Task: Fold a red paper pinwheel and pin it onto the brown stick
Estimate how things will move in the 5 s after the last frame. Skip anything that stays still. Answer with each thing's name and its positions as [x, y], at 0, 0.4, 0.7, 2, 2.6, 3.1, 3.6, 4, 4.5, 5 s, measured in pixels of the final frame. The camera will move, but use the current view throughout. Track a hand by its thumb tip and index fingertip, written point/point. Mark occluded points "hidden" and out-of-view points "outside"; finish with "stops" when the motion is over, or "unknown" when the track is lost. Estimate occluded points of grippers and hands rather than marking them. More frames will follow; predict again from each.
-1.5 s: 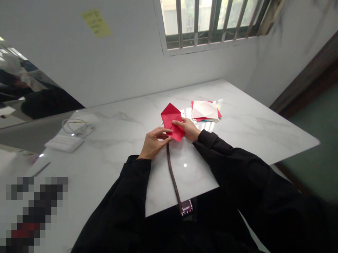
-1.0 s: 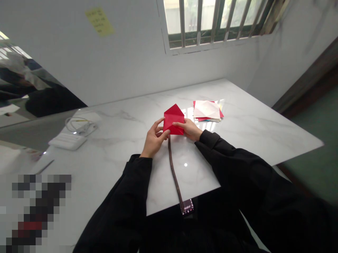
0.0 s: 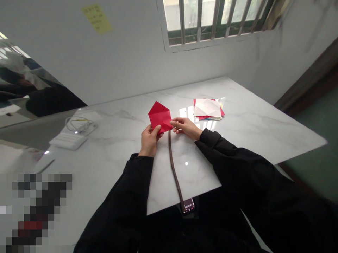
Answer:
red folded paper pinwheel: [160, 118] [158, 120] [158, 119] [160, 120] [162, 119] [159, 118] [160, 116] [160, 118] [165, 122] [171, 119]
left hand: [162, 125]/[159, 125] [163, 126]/[159, 125] [163, 125]/[161, 126] [158, 127]/[149, 122] [159, 126]/[152, 119] [165, 128]/[157, 118] [164, 126]/[160, 120] [166, 128]/[164, 127] [164, 125]/[166, 129] [164, 124]/[165, 121]
right hand: [168, 123]/[169, 124] [168, 128]/[169, 130] [167, 128]/[170, 132] [168, 133]/[167, 117] [167, 129]/[169, 126] [170, 123]/[173, 122] [171, 122]/[172, 119] [171, 117]/[171, 124] [169, 123]/[171, 125] [170, 121]/[172, 122]

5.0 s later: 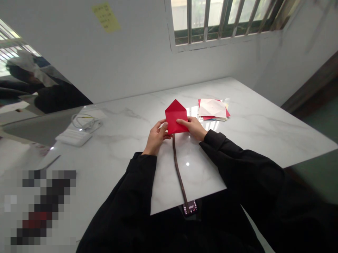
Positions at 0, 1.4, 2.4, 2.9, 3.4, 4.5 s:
red folded paper pinwheel: [176, 118] [172, 124] [171, 131] [171, 131] [174, 126] [173, 126]
left hand: [169, 123]/[169, 120] [170, 127]/[161, 115] [172, 129]/[168, 121] [173, 130]/[169, 121] [178, 134]/[172, 121] [173, 125]/[173, 126]
right hand: [175, 120]/[176, 121] [172, 129]/[173, 130] [171, 133]/[173, 133] [171, 130]/[171, 130] [173, 125]/[174, 124] [172, 128]/[176, 129]

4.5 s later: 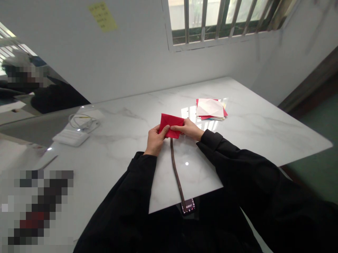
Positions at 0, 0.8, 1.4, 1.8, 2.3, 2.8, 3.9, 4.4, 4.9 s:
red folded paper pinwheel: [171, 126] [168, 126] [159, 125] [160, 127] [144, 124] [144, 123] [162, 127] [167, 131] [167, 132]
small metal pin: hidden hidden hidden hidden [195, 110] [169, 117] [179, 120] [173, 128] [169, 131]
left hand: [171, 125]/[170, 126] [167, 124]/[166, 128] [158, 123]/[158, 128] [158, 123]/[159, 130] [143, 121]/[143, 126] [142, 121]/[143, 126] [161, 124]/[162, 126] [168, 129]/[168, 130] [168, 129]/[169, 129]
right hand: [169, 128]/[174, 129] [174, 118]/[177, 123] [189, 115]/[189, 117] [189, 119]/[189, 120] [197, 110]/[195, 112] [172, 121]/[169, 120] [178, 119]/[180, 119] [173, 128]/[174, 129] [168, 131]/[170, 132]

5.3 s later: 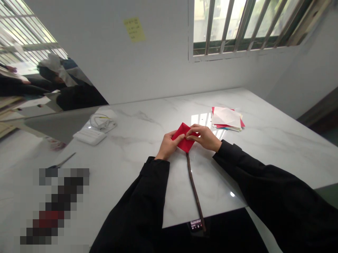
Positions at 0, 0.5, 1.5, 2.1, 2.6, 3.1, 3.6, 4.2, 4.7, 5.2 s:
right hand: [187, 137]/[186, 138] [186, 138]/[186, 138] [188, 134]/[188, 132] [188, 134]/[186, 124] [187, 134]/[187, 133] stops

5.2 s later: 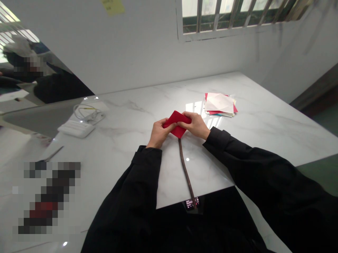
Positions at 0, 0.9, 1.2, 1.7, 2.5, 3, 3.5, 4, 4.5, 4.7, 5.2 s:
red folded paper pinwheel: [177, 124] [191, 106] [185, 109] [183, 113] [187, 116] [183, 117] [183, 117] [183, 117] [183, 117] [184, 118] [187, 119]
brown stick: [184, 167] [184, 167] [179, 167] [169, 166] [165, 162] [165, 166] [167, 165] [169, 167] stops
left hand: [179, 123]/[177, 122] [178, 126]/[177, 120] [180, 131]/[181, 125] [180, 124]/[177, 120] [181, 121]/[180, 116] [183, 121]/[181, 117] [183, 121]/[182, 119] [182, 122]/[180, 118] [182, 122]/[180, 118] [181, 122]/[180, 118] [181, 122]/[182, 117]
right hand: [177, 122]/[179, 122] [190, 104]/[191, 106] [186, 109]/[188, 111] [185, 113]/[183, 113] [188, 119]/[183, 118] [185, 119]/[182, 117] [185, 118]/[181, 117] [185, 118]/[181, 117] [185, 119]/[181, 115] [185, 119]/[180, 116] [190, 122]/[184, 120]

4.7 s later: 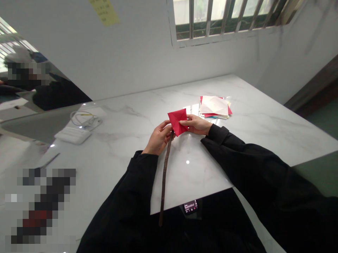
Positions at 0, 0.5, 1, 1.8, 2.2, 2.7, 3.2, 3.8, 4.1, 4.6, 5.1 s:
red folded paper pinwheel: [178, 122] [182, 123] [181, 124] [180, 125] [175, 123] [173, 123] [172, 121] [159, 116] [155, 115] [167, 105] [170, 106]
brown stick: [165, 172] [162, 171] [161, 172] [166, 175] [169, 173] [169, 173] [159, 171] [170, 165] [175, 158] [174, 147] [172, 148]
small metal pin: hidden hidden hidden hidden hidden hidden hidden [160, 116] [156, 115] [168, 105] [170, 106]
left hand: [176, 126]/[175, 122] [175, 127]/[177, 121] [176, 130]/[176, 125] [176, 130]/[176, 125] [172, 124]/[173, 120] [172, 125]/[173, 122] [170, 123]/[171, 121] [159, 119]/[158, 123] [156, 116]/[155, 122] [169, 122]/[168, 118] [172, 125]/[169, 118]
right hand: [179, 123]/[176, 120] [184, 126]/[178, 124] [181, 127]/[180, 125] [181, 128]/[180, 125] [175, 125]/[172, 121] [173, 124]/[172, 121] [173, 122]/[172, 118] [176, 113]/[175, 118] [166, 143]/[170, 145] [167, 135]/[176, 140] [175, 114]/[181, 128]

